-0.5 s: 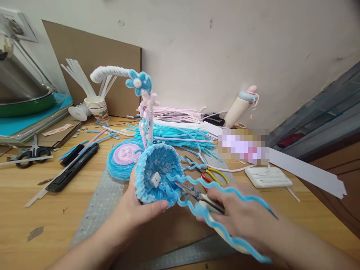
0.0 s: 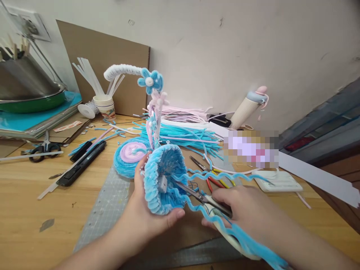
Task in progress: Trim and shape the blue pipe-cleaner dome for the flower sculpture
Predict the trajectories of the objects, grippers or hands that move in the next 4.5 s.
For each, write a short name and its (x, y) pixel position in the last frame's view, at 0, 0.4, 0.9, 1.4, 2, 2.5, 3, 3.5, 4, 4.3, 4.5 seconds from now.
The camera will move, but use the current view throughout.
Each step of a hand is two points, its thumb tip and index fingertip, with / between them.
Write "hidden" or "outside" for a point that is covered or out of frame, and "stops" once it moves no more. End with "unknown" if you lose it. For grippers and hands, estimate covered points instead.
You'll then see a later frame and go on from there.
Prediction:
cream-handled scissors: (209, 206) (209, 207) (206, 210) (206, 210) (201, 206) (198, 202) (199, 187) (203, 200) (222, 180) (209, 161) (215, 162)
left hand: (181, 206)/(147, 155) (181, 207)/(149, 155) (180, 204)/(148, 155) (179, 206)/(148, 155) (179, 204)/(149, 156) (183, 195)/(151, 157) (177, 196)/(161, 173) (182, 198)/(155, 164) (177, 190)/(152, 159) (180, 202)/(160, 161) (176, 198)/(157, 162)
right hand: (206, 218)/(221, 220) (202, 211)/(217, 216) (197, 213)/(216, 223) (195, 214)/(217, 225) (192, 212)/(206, 218) (201, 206)/(204, 212) (204, 196)/(209, 194) (194, 209)/(209, 211) (210, 191)/(214, 190) (196, 177)/(198, 168) (200, 171)/(203, 167)

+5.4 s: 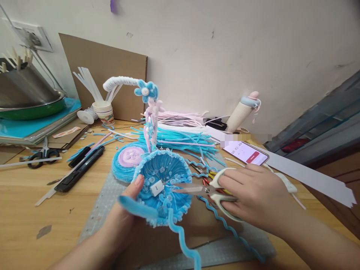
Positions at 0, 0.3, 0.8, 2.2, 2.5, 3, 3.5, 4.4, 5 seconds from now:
blue pipe-cleaner dome: (164, 187) (163, 188) (164, 189) (165, 192) (164, 190) (162, 186) (166, 194) (167, 194) (162, 193)
cream-handled scissors: (209, 191) (204, 197) (201, 200) (193, 210) (192, 206) (213, 201) (203, 209) (199, 215) (193, 217)
left hand: (148, 173)/(165, 168) (151, 174)/(165, 167) (152, 177)/(161, 165) (155, 175)/(159, 166) (155, 175)/(158, 166) (153, 172)/(159, 166) (159, 178)/(163, 167) (155, 175)/(165, 171) (151, 175)/(160, 169)
right hand: (220, 190)/(228, 193) (213, 196)/(219, 198) (207, 202)/(214, 202) (197, 214)/(200, 212) (199, 208)/(201, 208) (206, 206)/(222, 209) (210, 209)/(219, 208) (200, 226)/(212, 218) (191, 224)/(203, 220)

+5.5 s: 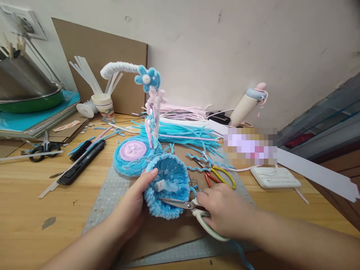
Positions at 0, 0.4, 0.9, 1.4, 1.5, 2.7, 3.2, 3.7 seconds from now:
blue pipe-cleaner dome: (166, 186) (163, 180) (163, 172) (159, 168) (159, 169) (127, 176) (148, 175) (164, 174)
cream-handled scissors: (195, 206) (215, 188) (199, 178) (226, 159) (215, 161) (204, 170) stops
left hand: (160, 170)/(164, 163) (158, 169)/(158, 159) (150, 160)/(156, 155) (146, 160)/(148, 151) (139, 157)/(149, 152) (135, 163)/(145, 164) unknown
right hand: (203, 211)/(204, 208) (214, 189)/(224, 193) (197, 186)/(197, 183) (212, 167)/(216, 166) (206, 168)/(209, 167) (209, 175)/(207, 172) stops

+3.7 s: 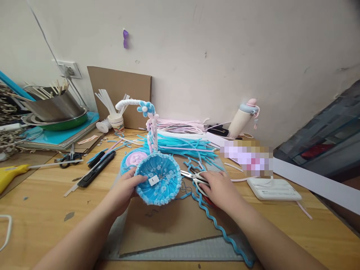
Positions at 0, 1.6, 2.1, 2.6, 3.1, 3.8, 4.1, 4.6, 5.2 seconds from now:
blue pipe-cleaner dome: (158, 178) (91, 187) stops
cream-handled scissors: (197, 178) (223, 174) (228, 167) (225, 171) (210, 189) (211, 184) (218, 178) (229, 172) (234, 186)
wavy blue pipe cleaner: hidden hidden hidden (160, 187) (162, 182) (169, 219) (178, 202) (194, 185) (194, 192)
right hand: (202, 183)/(200, 180) (220, 172)/(218, 172) (228, 165)/(221, 165) (224, 168)/(218, 168) (204, 195)/(201, 190) (204, 187)/(203, 184) (210, 181)/(210, 178) (223, 174)/(228, 175) (205, 199)/(197, 194)

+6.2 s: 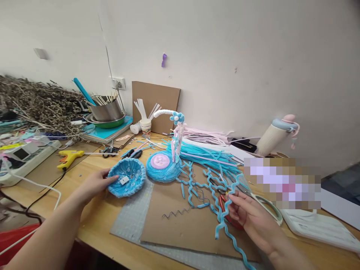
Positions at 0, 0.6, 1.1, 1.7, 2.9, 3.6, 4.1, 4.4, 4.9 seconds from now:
blue pipe-cleaner dome: (126, 177) (147, 185) (172, 194) (164, 182) (173, 197) (174, 194) stops
wavy blue pipe cleaner: (227, 207) (210, 195) stops
right hand: (228, 194)/(231, 199) (219, 200)/(218, 204) (194, 188)/(183, 178) (193, 170)/(192, 168) (184, 199)/(181, 203) (182, 209)/(180, 211) (182, 216)/(183, 218) (181, 208)/(182, 212) (178, 207)/(182, 217)

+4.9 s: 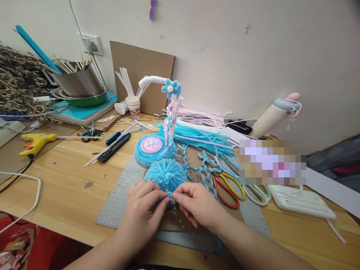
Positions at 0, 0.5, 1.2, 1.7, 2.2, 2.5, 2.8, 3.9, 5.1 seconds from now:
left hand: (166, 198)/(168, 199) (168, 203)/(165, 214) (168, 198)/(168, 201) (167, 195)/(165, 201) (164, 199)/(164, 201) (167, 205)/(175, 206) (165, 200)/(165, 199) (165, 214)/(173, 217) (165, 210)/(170, 213)
right hand: (171, 195)/(175, 204) (173, 199)/(178, 210) (174, 198)/(173, 202) (173, 196)/(175, 201) (177, 195)/(179, 200) (176, 194)/(176, 199) (172, 201)/(171, 201) (173, 199)/(173, 206) (173, 215)/(173, 220)

